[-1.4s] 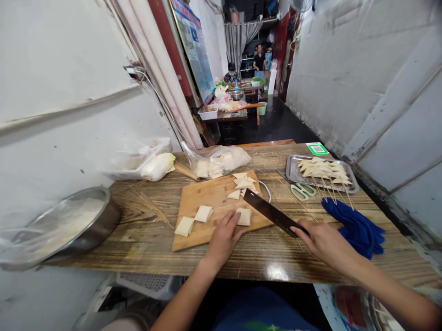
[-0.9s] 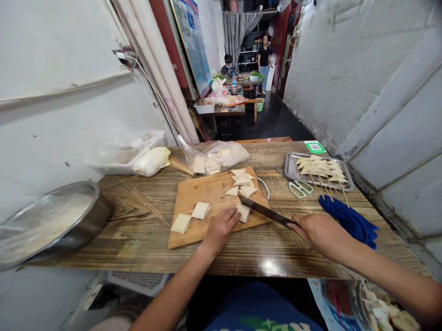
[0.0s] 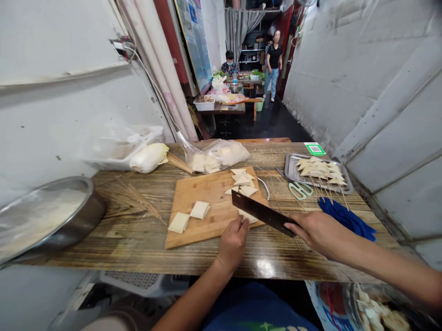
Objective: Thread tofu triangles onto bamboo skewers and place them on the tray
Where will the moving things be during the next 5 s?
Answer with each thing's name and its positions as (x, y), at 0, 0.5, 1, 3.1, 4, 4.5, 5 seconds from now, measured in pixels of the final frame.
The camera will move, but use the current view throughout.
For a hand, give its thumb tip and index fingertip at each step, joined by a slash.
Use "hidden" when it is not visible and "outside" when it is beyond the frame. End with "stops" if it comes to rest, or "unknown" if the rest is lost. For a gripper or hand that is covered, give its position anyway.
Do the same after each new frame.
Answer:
cleaver with wooden handle: (264, 214) (263, 214) (263, 214) (246, 186) (248, 195) (263, 197) (264, 201)
square tofu slice: (200, 210) (200, 210) (200, 210) (200, 210) (203, 209) (205, 208) (241, 211)
right hand: (288, 223)/(293, 230) (288, 223)/(294, 228) (288, 223)/(296, 228) (268, 195)/(273, 197) (276, 199)/(276, 196) (289, 213)/(294, 215) (287, 219)/(289, 224)

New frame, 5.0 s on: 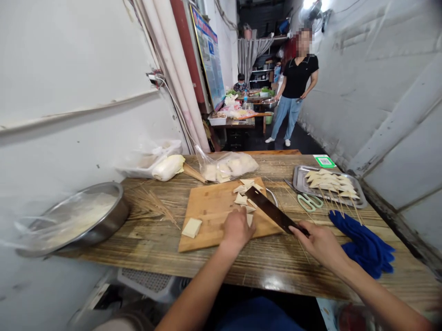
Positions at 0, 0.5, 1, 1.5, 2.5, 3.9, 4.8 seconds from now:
cleaver with wooden handle: (271, 211) (273, 213) (277, 214) (269, 222) (261, 229) hidden (250, 188)
square tofu slice: (249, 220) (246, 220) (245, 224) (244, 225) (240, 224) (238, 225) hidden
left hand: (252, 224)/(243, 211) (243, 231)/(257, 211) (245, 234)/(253, 211) (240, 236)/(243, 226) (240, 238)/(244, 228) (240, 237)/(245, 228) (219, 209)/(217, 202)
right hand: (293, 229)/(296, 234) (295, 231)/(300, 239) (298, 233)/(304, 242) (292, 236)/(299, 243) (281, 238)/(283, 243) unknown

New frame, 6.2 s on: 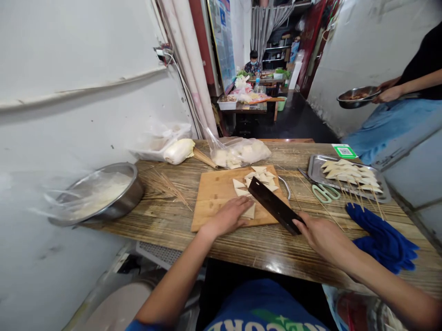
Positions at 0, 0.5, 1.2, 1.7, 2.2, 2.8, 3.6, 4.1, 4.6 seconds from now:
cleaver with wooden handle: (275, 206) (273, 207) (269, 205) (263, 209) (261, 214) (265, 211) (262, 215) stops
square tofu slice: (249, 211) (246, 213) (242, 214) stops
left hand: (246, 222)/(254, 203) (245, 221)/(255, 202) (246, 226)/(247, 205) (242, 222)/(245, 215) stops
right hand: (296, 222)/(299, 225) (294, 222)/(297, 225) (291, 222)/(294, 224) (285, 222)/(290, 226) (281, 224)/(286, 230) (286, 224)/(292, 227) (282, 227)/(286, 231) (281, 226)/(285, 231) (278, 225)/(286, 230)

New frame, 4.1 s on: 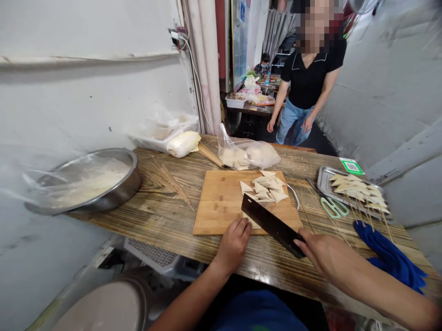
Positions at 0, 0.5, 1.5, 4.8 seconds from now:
cleaver with wooden handle: (274, 225) (272, 225) (282, 184) (211, 175)
left hand: (248, 235)/(254, 224) (248, 234)/(255, 224) (247, 201)/(245, 188) (278, 193)/(280, 188)
right hand: (297, 240)/(300, 246) (293, 239)/(301, 245) (304, 203)/(307, 206) (340, 263)/(344, 275)

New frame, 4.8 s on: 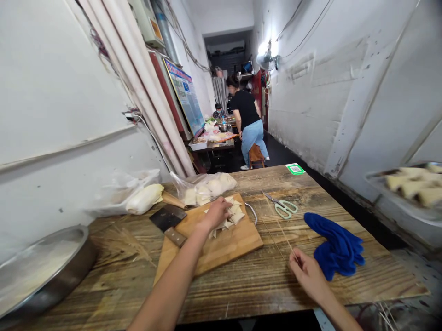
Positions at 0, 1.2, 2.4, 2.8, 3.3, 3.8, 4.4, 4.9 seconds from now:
bamboo skewer: (280, 226) (280, 295) (256, 285) (251, 286) (249, 294) (248, 292) (248, 290) (249, 288)
tofu triangle: hidden (207, 232) (217, 239) (213, 237) (216, 240) (216, 243) (221, 246) (224, 250)
left hand: (231, 214)/(232, 208) (203, 231)/(205, 229) (220, 241)/(218, 248) (211, 239)/(211, 236) (212, 238)/(214, 237) (213, 240)/(216, 240) (218, 243)/(222, 243) (222, 245)/(228, 247)
right hand: (288, 258)/(294, 269) (249, 263)/(241, 240) (243, 265)/(238, 265) (240, 275)/(233, 271) (240, 281)/(233, 272) stops

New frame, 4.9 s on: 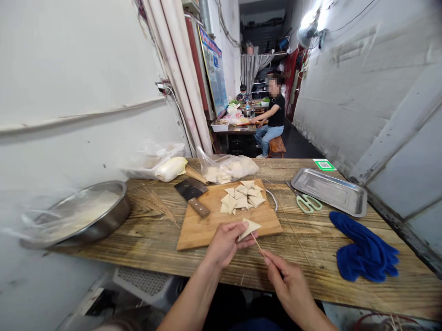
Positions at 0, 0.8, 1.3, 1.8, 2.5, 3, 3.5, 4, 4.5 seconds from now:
bamboo skewer: (272, 268) (268, 263) (266, 260) (267, 255) (272, 253) (269, 254) (274, 259) (266, 266) (265, 267)
tofu triangle: (249, 228) (249, 226) (255, 230) (257, 230) (264, 237) (259, 240) (265, 241) (256, 250) (255, 252)
tofu triangle: hidden hidden hidden hidden (229, 205) (222, 210) (237, 219) (232, 214) (234, 216)
left hand: (249, 224)/(253, 227) (243, 216)/(251, 215) (252, 223)/(257, 225) (254, 223)/(259, 226) (234, 207)/(233, 205) (221, 213)/(221, 206) (237, 222)/(238, 218) (231, 211)/(232, 210) (231, 211)/(234, 210)
right hand: (266, 262)/(255, 251) (264, 256)/(256, 253) (263, 254)/(257, 256) (263, 249)/(257, 248) (268, 248)/(262, 247) (264, 249)/(259, 253) (269, 250)/(263, 252) (262, 259)/(256, 265) (262, 262)/(253, 264)

